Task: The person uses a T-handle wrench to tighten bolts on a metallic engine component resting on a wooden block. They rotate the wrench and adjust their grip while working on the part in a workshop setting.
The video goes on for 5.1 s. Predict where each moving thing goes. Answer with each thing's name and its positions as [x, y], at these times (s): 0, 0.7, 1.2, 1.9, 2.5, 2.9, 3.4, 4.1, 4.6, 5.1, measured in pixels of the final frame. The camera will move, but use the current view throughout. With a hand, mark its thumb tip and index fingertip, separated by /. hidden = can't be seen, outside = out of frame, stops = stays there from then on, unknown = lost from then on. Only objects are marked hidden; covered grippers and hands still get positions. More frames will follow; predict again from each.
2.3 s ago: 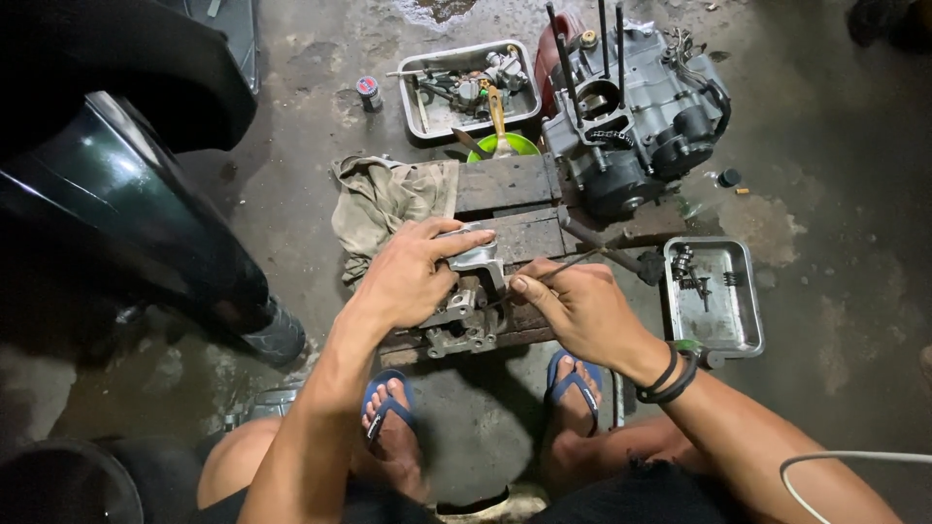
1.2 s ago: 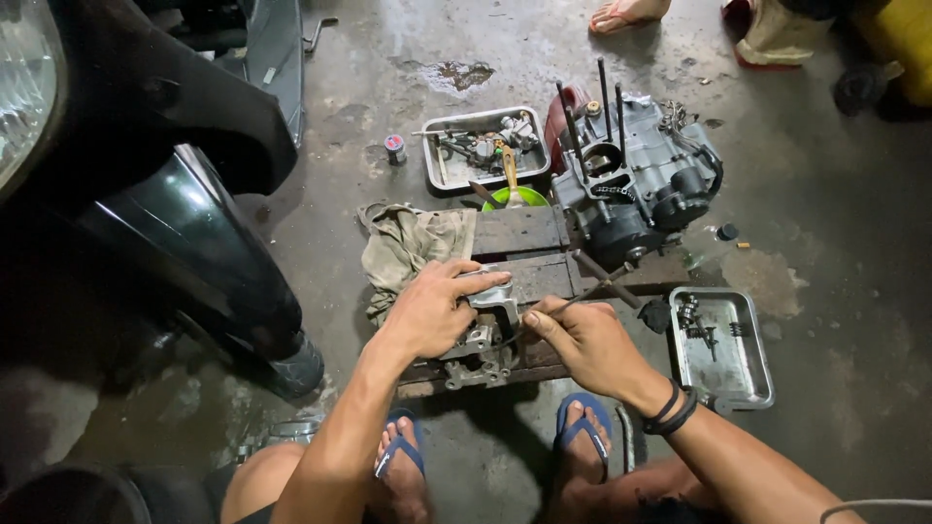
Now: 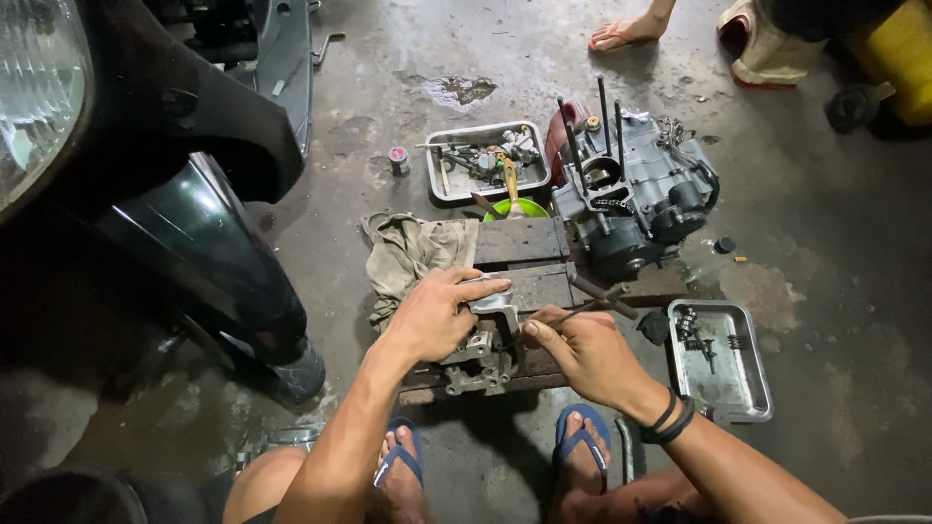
T-handle wrench: [568, 314] [567, 311] [568, 312] [567, 312] [566, 309] [550, 308] [549, 302] [569, 298] [586, 295] [585, 297]
metal cylinder head: [478, 345] [478, 345] [478, 345] [480, 344] [480, 345] [480, 345] [477, 342] [496, 338] stops
left hand: [467, 316]/[508, 284] [469, 316]/[510, 286] [468, 316]/[508, 288] [468, 317]/[510, 288] [472, 317]/[513, 289] [472, 314]/[513, 287] [473, 314]/[511, 288] [501, 305]/[541, 288] [497, 302]/[537, 288] [490, 305]/[532, 287]
right hand: [529, 324]/[526, 344] [532, 323]/[523, 339] [531, 325]/[523, 342] [530, 324]/[523, 339] [533, 320]/[530, 339] [515, 329]/[517, 337] [518, 327]/[523, 340] [541, 319]/[547, 335] [551, 308]/[550, 325] [551, 307]/[545, 327]

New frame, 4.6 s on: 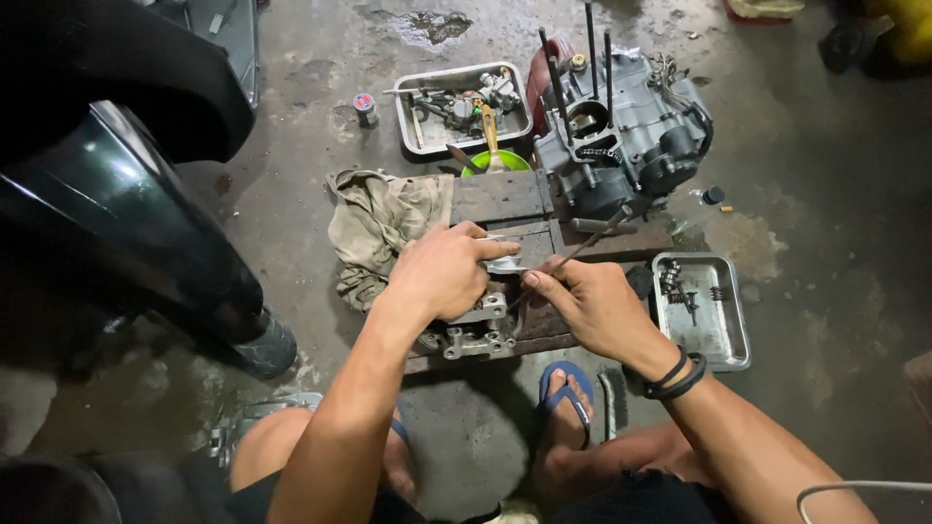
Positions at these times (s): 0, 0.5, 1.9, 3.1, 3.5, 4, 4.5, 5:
T-handle wrench: [571, 258] [569, 260] [555, 340] [533, 379] [526, 373] [531, 374] [597, 318] [611, 278]
metal cylinder head: [478, 304] [472, 304] [468, 306] [459, 309] stops
left hand: [474, 268]/[518, 251] [467, 272]/[512, 250] [467, 271]/[509, 248] [450, 266]/[493, 238] [453, 267]/[495, 239] [449, 266]/[491, 236] [440, 267]/[477, 235] [439, 267]/[473, 233]
right hand: [532, 274]/[532, 292] [533, 272]/[526, 294] [515, 336]/[514, 333] [513, 349]/[500, 333] [519, 343]/[502, 333] [520, 342]/[509, 333] [611, 298]/[590, 282] [635, 251]/[614, 232]

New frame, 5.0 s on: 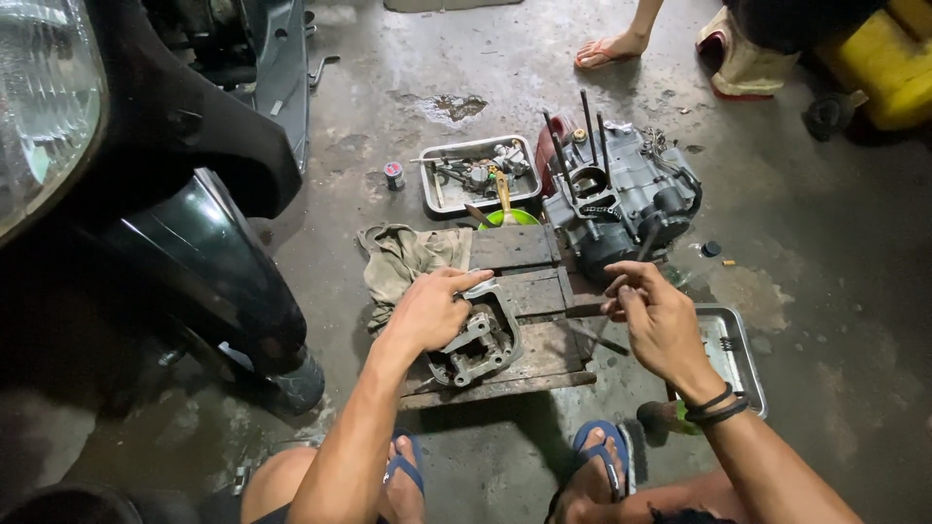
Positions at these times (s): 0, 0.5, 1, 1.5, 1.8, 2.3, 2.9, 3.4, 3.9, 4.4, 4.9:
T-handle wrench: [612, 313] [615, 306] [616, 315] [616, 319] [615, 320] [620, 325] [617, 349] [619, 358] [617, 359] [626, 354] [627, 351]
right hand: [632, 288]/[612, 273] [617, 311]/[605, 285] [616, 319]/[607, 295] [610, 324]/[601, 301] [613, 323]/[604, 299] [615, 325]/[602, 306] [614, 344]/[603, 334] [607, 349]/[602, 349] [603, 351]/[611, 354] [617, 348]/[615, 339] [627, 346]/[607, 337]

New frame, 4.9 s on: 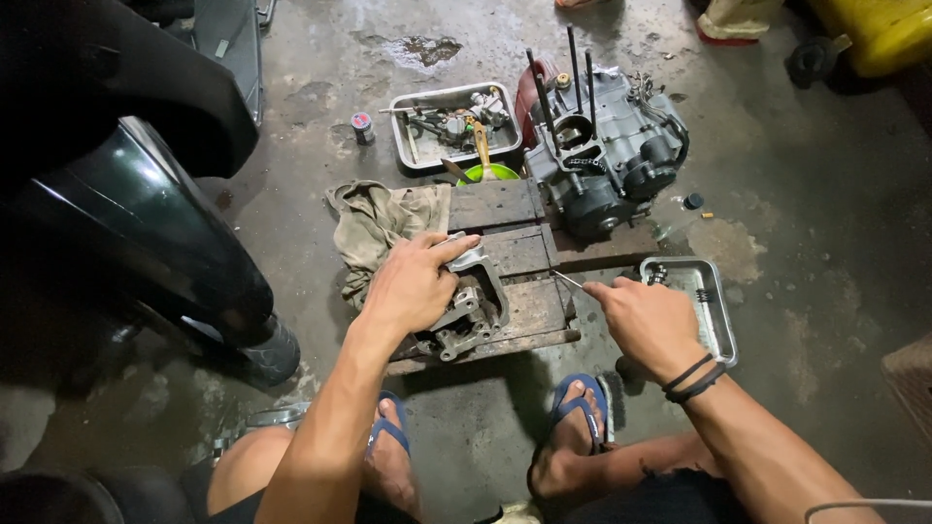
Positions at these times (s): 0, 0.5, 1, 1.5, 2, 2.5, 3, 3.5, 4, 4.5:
T-handle wrench: [612, 309] [612, 307] [607, 309] [610, 313] [624, 319] [628, 328] [673, 188] [611, 311] [590, 335] [588, 338]
metal cylinder head: [459, 307] [459, 307] [459, 306] [459, 309] [460, 331] [467, 334] [456, 293] [462, 298] [465, 300] [475, 308]
left hand: [445, 277]/[477, 242] [443, 278]/[476, 240] [442, 280]/[474, 242] [444, 278]/[479, 242] [454, 298]/[474, 258] [450, 305]/[465, 265] [452, 263]/[473, 235] [454, 264]/[481, 236] [458, 270]/[480, 247] [489, 265]/[485, 258]
right hand: [612, 304]/[591, 295] [596, 302]/[596, 298] [595, 311]/[602, 309] [612, 313]/[591, 291] [603, 326]/[585, 278] [643, 325]/[602, 297] [635, 212]/[637, 186] [552, 281]/[534, 271] [543, 314]/[535, 308] [545, 321]/[543, 320]

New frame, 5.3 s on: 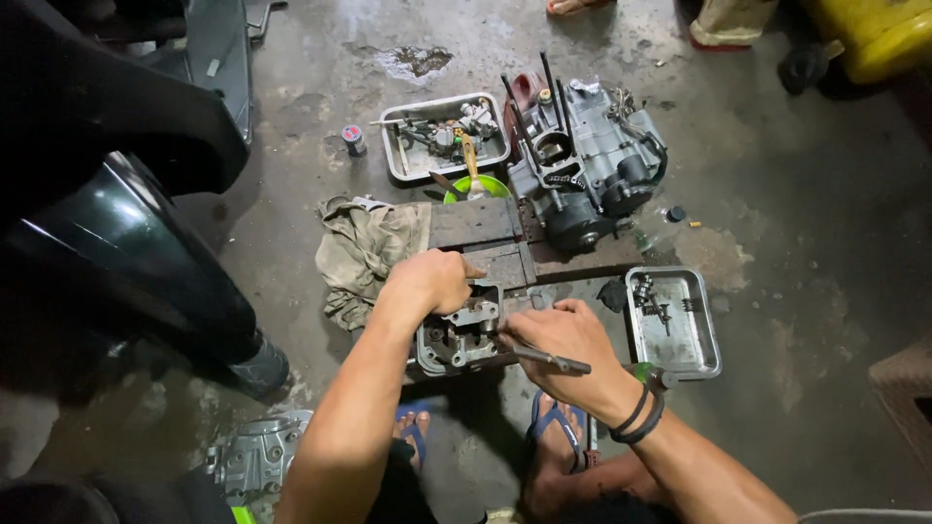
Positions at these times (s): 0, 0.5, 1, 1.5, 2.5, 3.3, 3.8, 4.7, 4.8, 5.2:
T-handle wrench: [536, 352] [534, 347] [533, 345] [534, 346] [528, 351] [525, 351] [525, 354] [551, 338] [573, 330] [571, 355]
left hand: [472, 287]/[478, 276] [473, 288]/[479, 278] [473, 287]/[479, 277] [471, 288]/[479, 277] [474, 291]/[489, 279] [437, 297]/[489, 280] [438, 296]/[488, 281] [467, 298]/[488, 284] [462, 298]/[482, 282] [447, 300]/[475, 283]
right hand: [513, 339]/[515, 344] [513, 336]/[518, 342] [512, 338]/[511, 338] [506, 331]/[514, 334] [526, 352]/[510, 339] [505, 351]/[509, 353] [518, 355]/[507, 349] [512, 337]/[513, 337] [532, 325]/[530, 328] [526, 341]/[519, 337]

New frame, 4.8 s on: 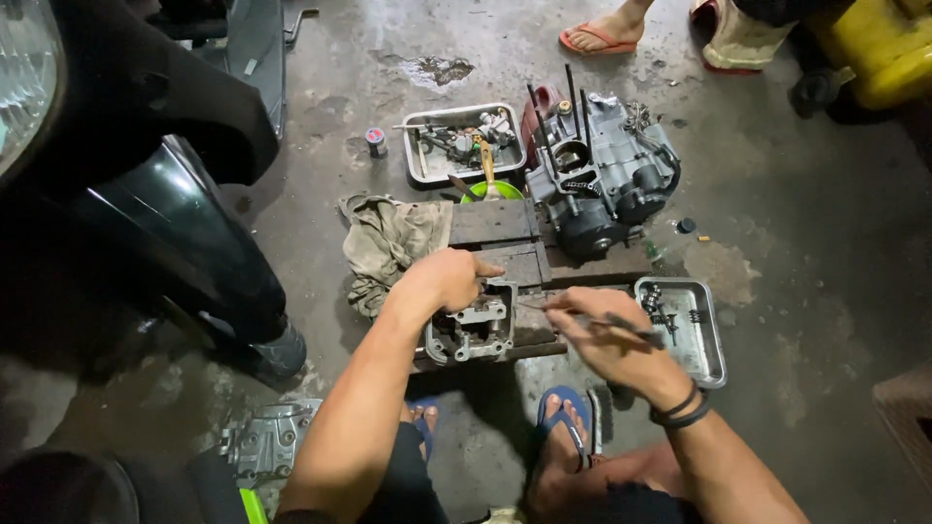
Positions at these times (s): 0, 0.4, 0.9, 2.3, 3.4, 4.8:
T-handle wrench: [588, 320] [587, 343] [566, 370] [544, 328] [561, 314] [559, 319]
metal cylinder head: [470, 320] [462, 323] [450, 328] [456, 329] [465, 334] [466, 336]
left hand: [481, 288]/[499, 276] [467, 289]/[494, 275] [450, 298]/[479, 273] [467, 298]/[491, 280] [476, 301]/[506, 290] [483, 307]/[510, 298]
right hand: [549, 314]/[547, 318] [544, 328]/[537, 324] [517, 346]/[513, 344] [506, 330]/[512, 335] [516, 316]/[521, 336] [525, 321]/[526, 342]

